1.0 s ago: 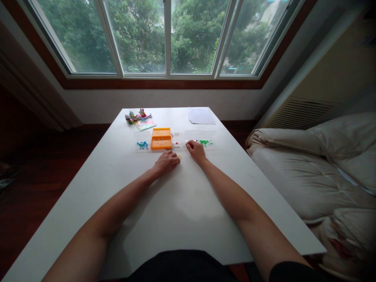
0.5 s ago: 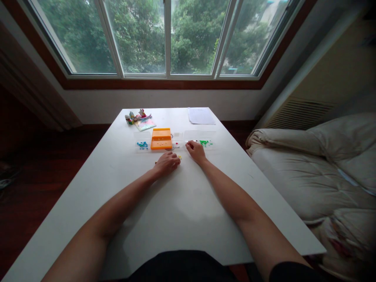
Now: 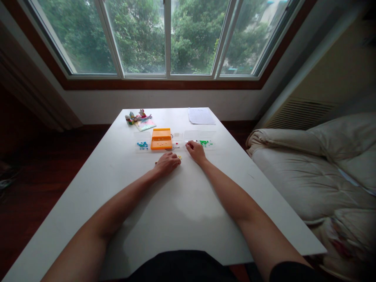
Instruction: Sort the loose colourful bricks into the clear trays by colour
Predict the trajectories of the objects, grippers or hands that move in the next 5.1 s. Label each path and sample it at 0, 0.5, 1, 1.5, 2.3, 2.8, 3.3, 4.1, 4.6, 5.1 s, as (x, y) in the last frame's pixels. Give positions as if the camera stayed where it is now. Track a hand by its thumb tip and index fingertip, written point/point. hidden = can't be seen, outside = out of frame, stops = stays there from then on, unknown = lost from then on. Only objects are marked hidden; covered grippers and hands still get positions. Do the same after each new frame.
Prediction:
small blue brick: hidden (178, 159) (162, 144) (156, 137) hidden hidden hidden hidden hidden hidden
left hand: (179, 163)/(180, 165) (179, 161)/(179, 163) (162, 145)/(163, 146) (156, 140)/(157, 139) (156, 141)/(157, 142) (157, 158)/(161, 159) (163, 160)/(164, 161) (166, 159)/(166, 158) (166, 157)/(166, 158) (168, 155)/(167, 155)
right hand: (188, 145)/(187, 147) (187, 145)/(187, 147) (188, 145)/(187, 147) (187, 145)/(187, 147) (188, 145)/(187, 147) (188, 146)/(187, 148) (185, 147)/(185, 148) (184, 147)/(184, 149) (184, 147)/(184, 149) (172, 157)/(172, 156)

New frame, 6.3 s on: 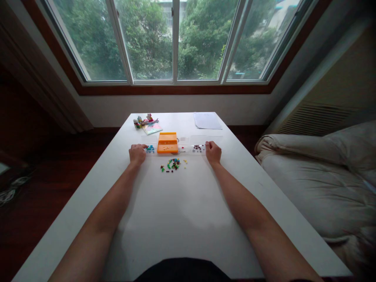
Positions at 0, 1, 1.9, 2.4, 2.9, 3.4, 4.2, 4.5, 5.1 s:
small dark brown brick: hidden hidden hidden hidden (178, 157) (186, 151) (203, 145) stops
left hand: (143, 149)/(148, 148) (146, 150)/(150, 149) (145, 148)/(150, 145) (163, 154)/(168, 150) (170, 161)/(177, 153) (170, 158)/(175, 154) (152, 149)/(152, 148) stops
right hand: (208, 142)/(207, 147) (202, 144)/(202, 149) (201, 145)/(201, 149) (186, 152)/(186, 153) (179, 157)/(179, 155) (187, 152)/(187, 151) (204, 145)/(203, 146) stops

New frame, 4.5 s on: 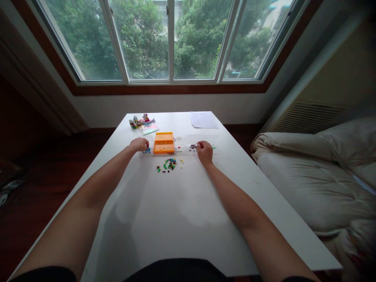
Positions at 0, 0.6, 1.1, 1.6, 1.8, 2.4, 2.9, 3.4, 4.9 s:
left hand: (147, 150)/(148, 148) (147, 151)/(147, 149) (148, 150)/(147, 149) (154, 149)/(155, 148) (163, 155)/(163, 155) (171, 160)/(170, 160) (172, 161)/(170, 162) (170, 165)/(172, 165) (164, 163)/(166, 163)
right hand: (199, 144)/(198, 145) (198, 145)/(197, 146) (197, 145)/(196, 146) (195, 145)/(194, 146) (188, 149)/(187, 150) (175, 159)/(176, 159) (179, 160)/(178, 159) (182, 177)/(181, 174) (176, 166)/(174, 164)

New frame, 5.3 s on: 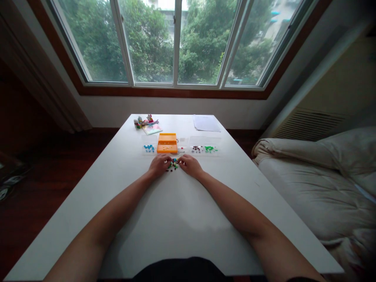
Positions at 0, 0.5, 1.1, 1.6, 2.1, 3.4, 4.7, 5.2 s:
small dark brown brick: (178, 161) (193, 144) hidden hidden hidden hidden hidden hidden
small dark brown brick: hidden (166, 170) (166, 170) (166, 170) hidden hidden (168, 164) (199, 145)
left hand: (170, 162)/(172, 162) (169, 160)/(171, 161) (168, 156)/(169, 157) (165, 158)/(167, 159) (165, 159)/(166, 159) (161, 156)/(162, 157) (160, 156)/(161, 156) (162, 157)/(164, 158)
right hand: (180, 163)/(179, 163) (195, 145)/(195, 144) (195, 144)/(195, 143) (172, 168)/(171, 167) (170, 166)/(170, 166) (165, 172)/(160, 165) (169, 167)/(168, 168) (201, 142)/(202, 142)

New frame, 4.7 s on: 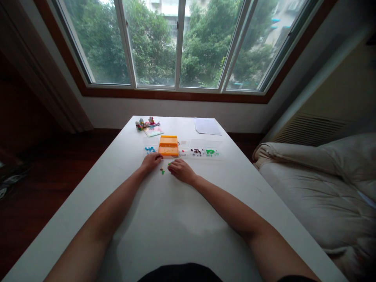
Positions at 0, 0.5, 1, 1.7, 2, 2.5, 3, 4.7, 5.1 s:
small dark brown brick: (169, 167) (201, 148) hidden hidden hidden hidden hidden hidden hidden
small dark brown brick: hidden (172, 173) (172, 173) (172, 172) (183, 157) (198, 148) hidden hidden hidden
right hand: (170, 170)/(170, 171) (203, 145)/(203, 145) (190, 153)/(188, 153) (174, 172)/(173, 172) (185, 157)/(185, 156) (200, 148)/(199, 146) (197, 148)/(194, 146) (218, 147)/(215, 145) (209, 146)/(206, 145)

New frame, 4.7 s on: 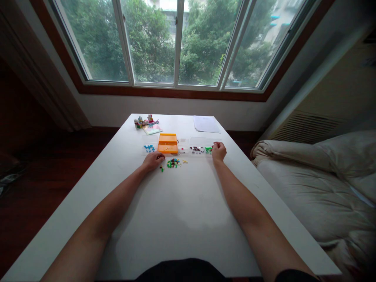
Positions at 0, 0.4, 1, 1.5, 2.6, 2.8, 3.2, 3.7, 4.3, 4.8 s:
right hand: (217, 145)/(214, 143) (209, 144)/(206, 143) (179, 165)/(178, 165) (177, 167)/(174, 165) (176, 166)/(175, 167) (176, 166)/(176, 167) stops

